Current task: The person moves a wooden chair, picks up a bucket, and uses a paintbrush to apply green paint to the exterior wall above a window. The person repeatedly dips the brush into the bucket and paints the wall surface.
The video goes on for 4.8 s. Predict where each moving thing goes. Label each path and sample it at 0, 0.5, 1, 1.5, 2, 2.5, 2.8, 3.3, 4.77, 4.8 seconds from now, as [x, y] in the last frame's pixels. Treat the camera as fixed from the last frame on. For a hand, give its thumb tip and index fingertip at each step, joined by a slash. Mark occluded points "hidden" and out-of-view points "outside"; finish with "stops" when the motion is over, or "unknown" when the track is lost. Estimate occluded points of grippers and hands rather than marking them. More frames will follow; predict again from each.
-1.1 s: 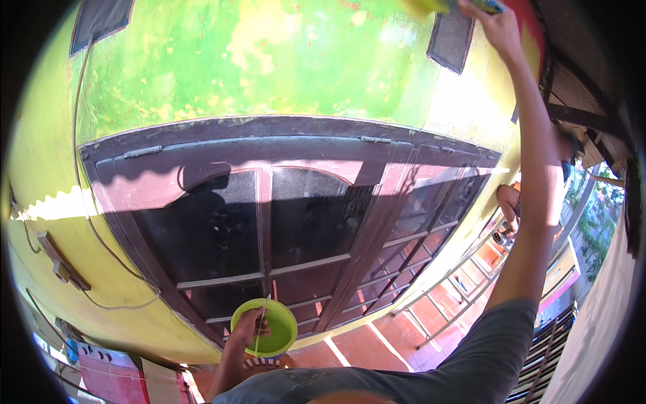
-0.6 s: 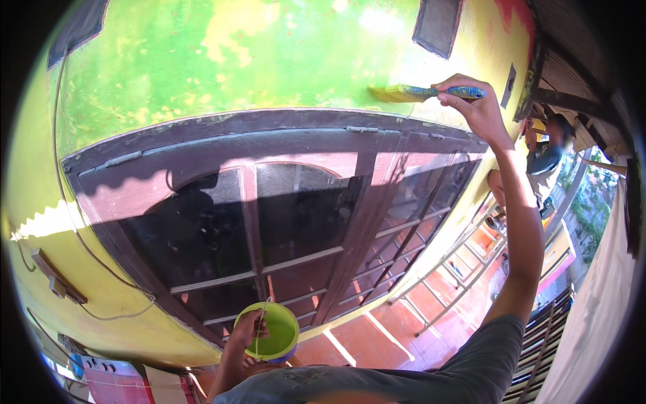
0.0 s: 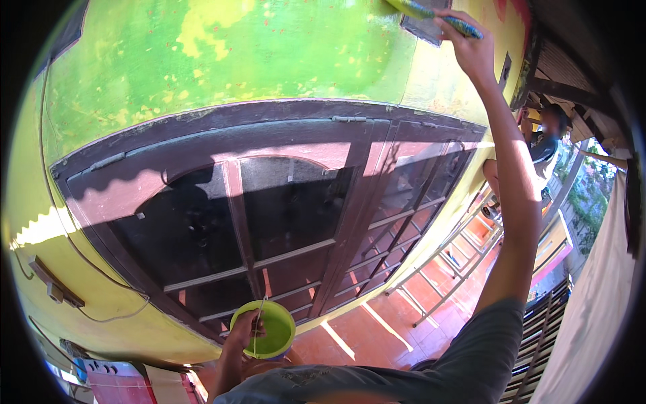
paintbrush with blue handle: [430, 14] [422, 50] [411, 92] [391, 114] [422, 55] [368, 80] [355, 91] [455, 39] [429, 12] [431, 19]
left hand: [254, 309]/[262, 315] [257, 310]/[265, 315] [261, 310]/[268, 316] [256, 313]/[263, 320] [253, 316]/[261, 321] [249, 316]/[258, 321] [248, 315]/[255, 321] [247, 315]/[255, 321] [242, 316]/[250, 321] [241, 316]/[250, 321]
right hand: [437, 21]/[436, 14] outside [422, 98]/[418, 90] [401, 128]/[398, 119] [415, 60]/[415, 49] [377, 80]/[374, 70] [366, 114]/[354, 103] [423, 32]/[425, 26] [439, 6]/outside [440, 21]/[438, 13]

